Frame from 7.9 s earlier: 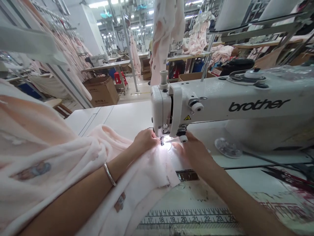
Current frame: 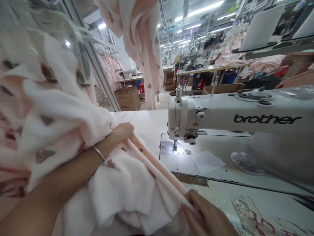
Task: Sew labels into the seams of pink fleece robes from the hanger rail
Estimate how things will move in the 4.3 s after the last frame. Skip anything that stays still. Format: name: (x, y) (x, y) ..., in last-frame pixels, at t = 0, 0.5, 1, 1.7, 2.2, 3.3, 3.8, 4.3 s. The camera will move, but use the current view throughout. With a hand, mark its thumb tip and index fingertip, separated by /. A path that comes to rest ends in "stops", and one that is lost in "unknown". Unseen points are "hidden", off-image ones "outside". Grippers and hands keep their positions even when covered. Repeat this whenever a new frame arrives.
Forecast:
pink fleece robe: (98, 170) (117, 148) (124, 164) (129, 167) (128, 164) (128, 151) (125, 153) (125, 152)
left hand: (135, 130)/(133, 132) (164, 202)/(169, 199) (177, 196)/(173, 193) (195, 200)/(194, 191) (189, 193)/(188, 193) (174, 148)/(175, 148) (172, 147)/(169, 150) (172, 144)/(171, 146)

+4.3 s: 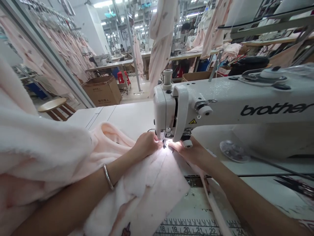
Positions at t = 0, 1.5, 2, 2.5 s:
pink fleece robe: (101, 167) (107, 159) (106, 160) (88, 168)
right hand: (175, 145)/(175, 148) (178, 171)/(172, 176) (175, 171)/(164, 166) (218, 154)/(203, 155)

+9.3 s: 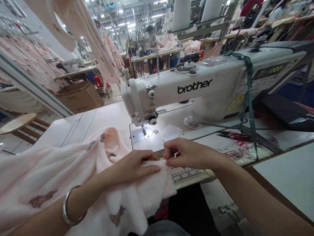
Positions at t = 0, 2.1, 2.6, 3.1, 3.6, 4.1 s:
pink fleece robe: (88, 184) (85, 168) (83, 167) (84, 167) (83, 164) (83, 163)
left hand: (160, 168)/(162, 164) (141, 130)/(140, 133) (141, 131)/(140, 133) unknown

